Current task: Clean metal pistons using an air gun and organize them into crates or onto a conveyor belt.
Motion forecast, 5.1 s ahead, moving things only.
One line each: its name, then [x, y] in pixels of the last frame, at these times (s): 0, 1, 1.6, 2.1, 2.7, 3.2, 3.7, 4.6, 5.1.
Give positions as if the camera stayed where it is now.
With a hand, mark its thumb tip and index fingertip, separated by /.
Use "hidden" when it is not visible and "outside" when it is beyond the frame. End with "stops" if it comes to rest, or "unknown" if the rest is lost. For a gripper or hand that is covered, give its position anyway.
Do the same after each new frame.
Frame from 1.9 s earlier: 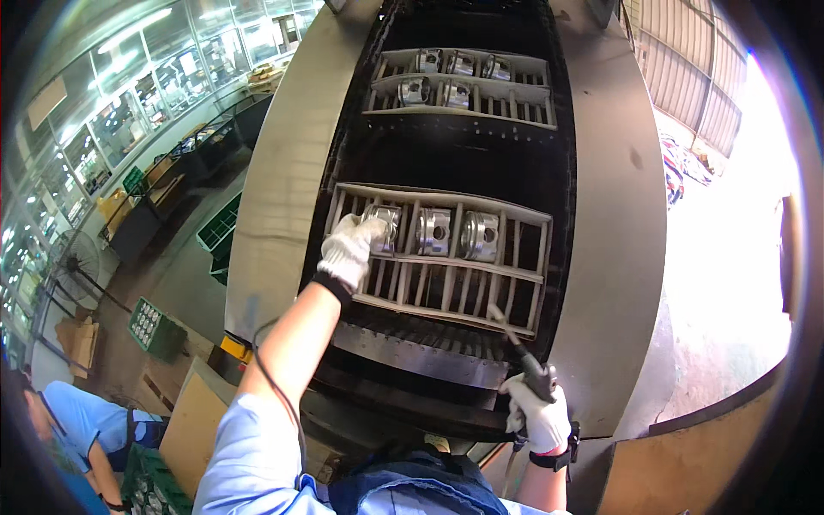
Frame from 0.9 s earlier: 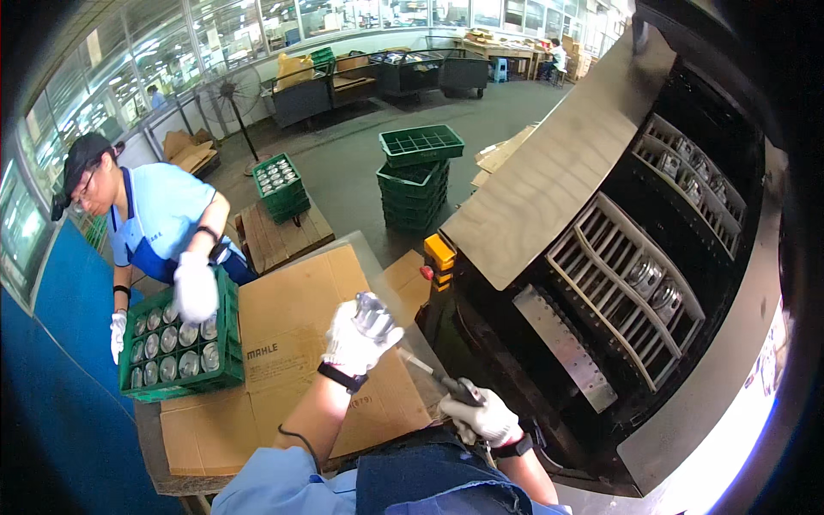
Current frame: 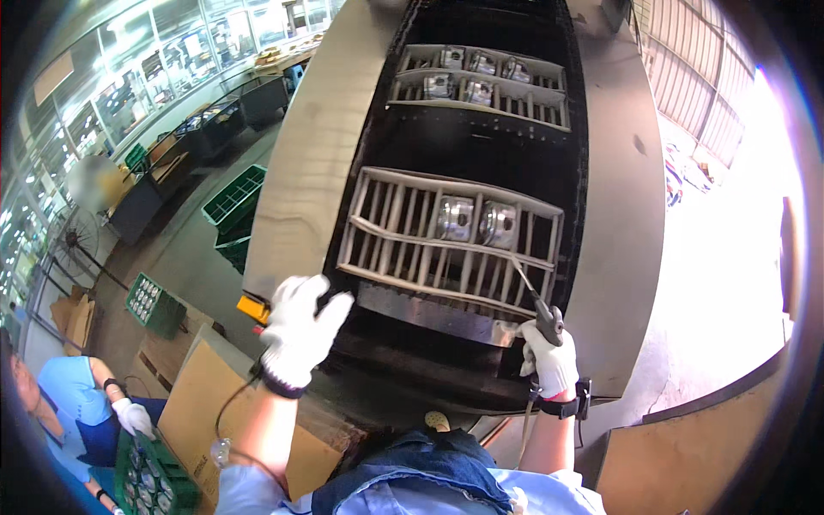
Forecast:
black air gun: [547, 319] [409, 347] [311, 420] [418, 352] [564, 322] [480, 324] [373, 353] [267, 373] [255, 414]
silver metal piston: [455, 219] [320, 301] [221, 379] [223, 382] stops
silver metal piston: [498, 225] [498, 225] [498, 225] [498, 225] [495, 228] [399, 255] [221, 357] [195, 439] [197, 440]
left hand: [343, 305]/[321, 288] [311, 299]/[310, 295] [244, 378]/[215, 368] [245, 346]/[210, 336] [496, 242]/[471, 242] [399, 260]/[391, 249] [233, 342]/[240, 335] [198, 430]/[192, 432] [199, 432]/[195, 433]
right hand: [522, 332]/[521, 336] [392, 370]/[395, 376] [312, 441]/[313, 434] [414, 376]/[409, 358] [544, 331]/[542, 334] [460, 343]/[458, 350] [361, 384]/[365, 390] [258, 411]/[271, 405] [258, 441]/[267, 436]

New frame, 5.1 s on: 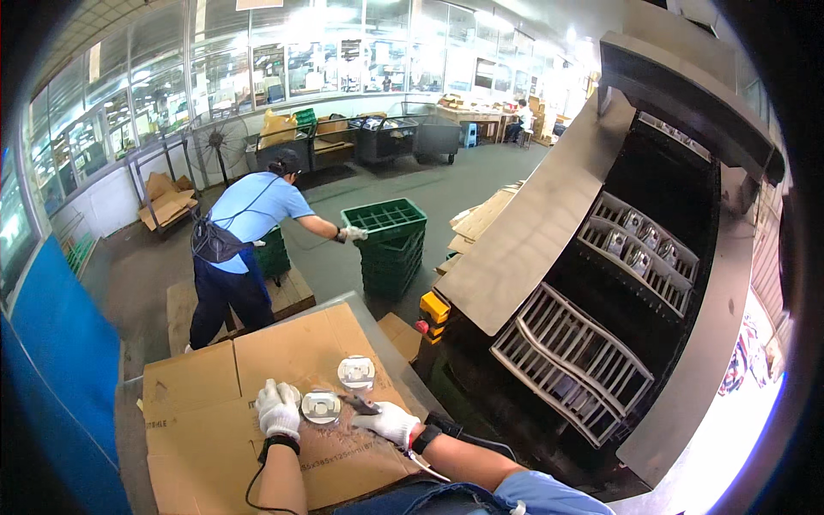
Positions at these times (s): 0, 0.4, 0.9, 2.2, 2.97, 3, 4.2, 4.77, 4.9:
black air gun: [362, 406] [419, 418] [680, 271] [701, 321] [562, 361] [557, 364] [551, 381] [490, 399] [467, 428]
silver metal piston: [287, 395] hidden hidden hidden [332, 382] [332, 382] [332, 382] hidden hidden
silver metal piston: [615, 243] [615, 243] [615, 243] [616, 247] [513, 311] [507, 314] [462, 345] [373, 389] [302, 387]
left hand: [282, 387]/[271, 384] [285, 365]/[269, 364] [343, 291]/[345, 296] [606, 246]/[604, 240] [504, 311]/[504, 295] [497, 313]/[498, 297] [433, 325]/[450, 331] [381, 400]/[366, 388] [326, 393]/[307, 392]
right hand: [352, 427]/[355, 426] [416, 432]/[420, 430] [674, 280]/[674, 293] [688, 324]/[684, 334] [548, 376]/[545, 387] [542, 378]/[539, 389] [539, 398]/[536, 405] [485, 426]/[478, 430] [465, 429]/[450, 433]

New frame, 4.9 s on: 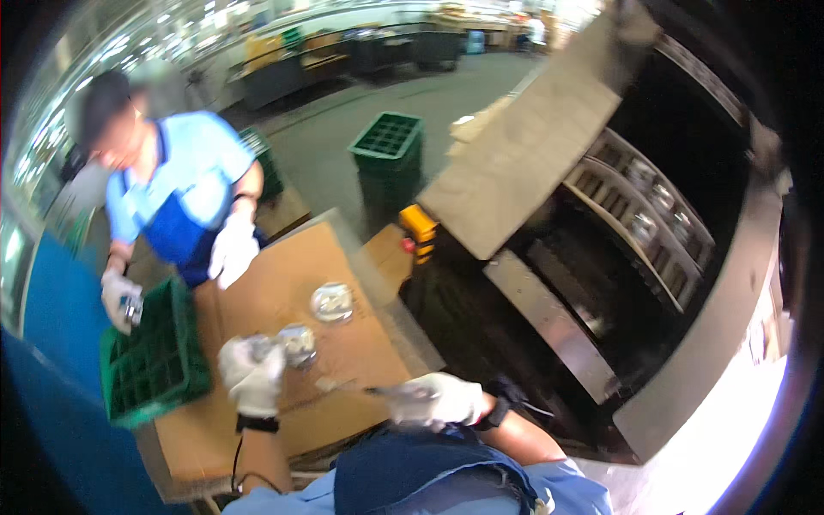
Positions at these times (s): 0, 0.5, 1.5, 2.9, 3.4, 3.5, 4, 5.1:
black air gun: [409, 394] [665, 312] [651, 351] [431, 351] [496, 331] [572, 310] [685, 342] [572, 290]
silver metal piston: [642, 228] [642, 228] [640, 227] [336, 309] [365, 310] stops
silver metal piston: [640, 173] [640, 173] [640, 173] [640, 173] [640, 173] [640, 173] [629, 172] [519, 222]
left hand: [282, 352]/[266, 351] [319, 294]/[297, 281] [628, 212]/[613, 211] [351, 305]/[336, 305] [380, 293]/[353, 279] [419, 262]/[395, 248] [624, 180]/[602, 168] [518, 219]/[512, 211]
right hand: [406, 395]/[393, 396] [642, 316]/[637, 322] [630, 344]/[625, 347] [418, 377]/[421, 380] [491, 352]/[484, 334] [559, 321]/[548, 317] [672, 343]/[666, 349] [553, 305]/[546, 313]

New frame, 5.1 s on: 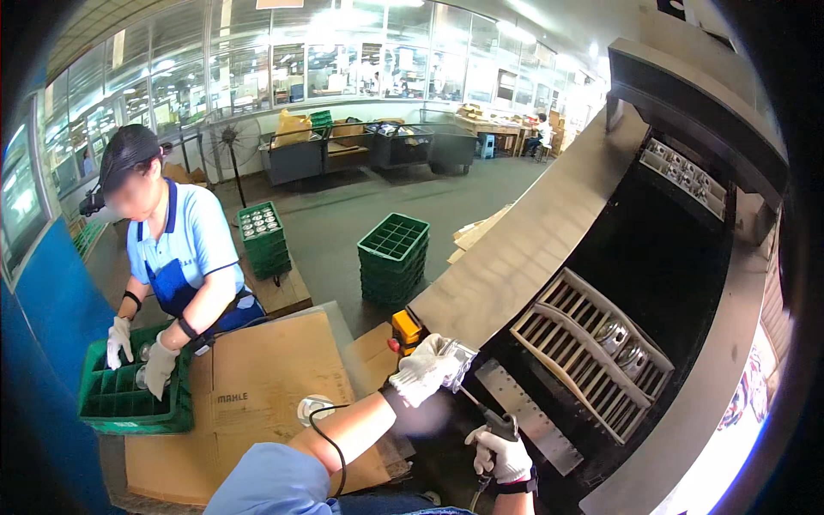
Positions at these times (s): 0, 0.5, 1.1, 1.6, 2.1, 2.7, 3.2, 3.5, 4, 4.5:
black air gun: [498, 422] [458, 415] [367, 437] [556, 415] [628, 458] [572, 410] [506, 409] [403, 434] [588, 427] [630, 458]
silver metal piston: [455, 363] [379, 361] [264, 383] hidden hidden hidden hidden hidden hidden hidden
silver metal piston: [612, 336] [612, 336] [612, 336] [612, 336] [604, 338] [548, 338] [432, 340] [332, 377] [300, 387] hidden
left hand: [459, 358]/[456, 350] [373, 354]/[372, 346] [275, 382]/[255, 379] [343, 347]/[324, 335] [605, 345]/[584, 330] [535, 331]/[534, 328] [411, 329]/[424, 328] [307, 359]/[313, 360] [376, 364]/[355, 338] [622, 380]/[600, 368]
right hand: [477, 434]/[471, 439] [439, 429]/[435, 436] [360, 461]/[359, 461] [533, 429]/[529, 432] [613, 460]/[609, 464] [555, 417]/[548, 424] [487, 421]/[482, 426] [393, 453]/[387, 456] [568, 429]/[562, 425] [616, 458]/[611, 462]

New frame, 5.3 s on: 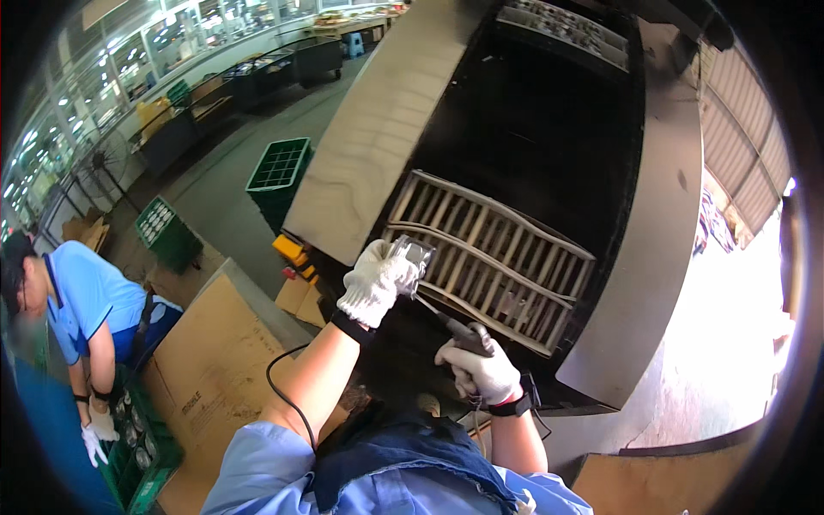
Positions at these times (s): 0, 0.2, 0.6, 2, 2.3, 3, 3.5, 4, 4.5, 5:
black air gun: [469, 336] [443, 337] [379, 372] hidden hidden hidden hidden hidden hidden hidden
silver metal piston: [411, 263] [374, 281] [258, 318] [241, 384] [241, 384] hidden hidden hidden hidden hidden
left hand: [405, 259]/[402, 253] [372, 273]/[370, 271] [253, 306]/[263, 297] [326, 384]/[315, 370] [327, 383]/[315, 368] [329, 383]/[317, 367] [298, 358]/[273, 347] [259, 350]/[231, 346] stops
right hand: [453, 350]/[451, 359] [426, 355]/[426, 363] [375, 384]/[378, 390] [451, 429]/[454, 431] [478, 430]/[490, 432] [444, 413]/[457, 416] [450, 404]/[462, 408] [468, 400]/[478, 405] [474, 398]/[483, 403] [476, 403]/[484, 409]

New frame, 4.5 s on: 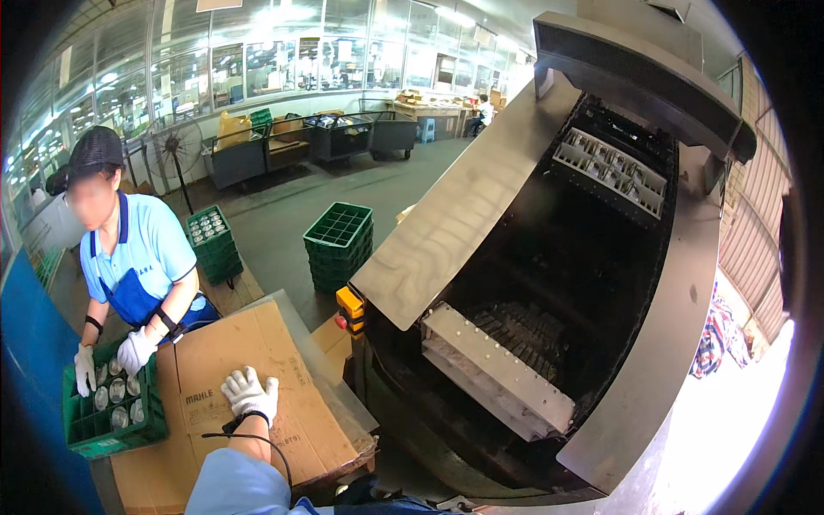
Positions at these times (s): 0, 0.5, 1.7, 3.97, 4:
left hand: [271, 380]/[245, 368] [269, 380]/[244, 368] [270, 380]/[244, 368] [428, 151]/[420, 133] [456, 153]/[447, 134]
right hand: [448, 484]/[456, 492] [449, 489]/[454, 497] [450, 494]/[456, 503] [645, 191]/[651, 210] [652, 197]/[658, 216]

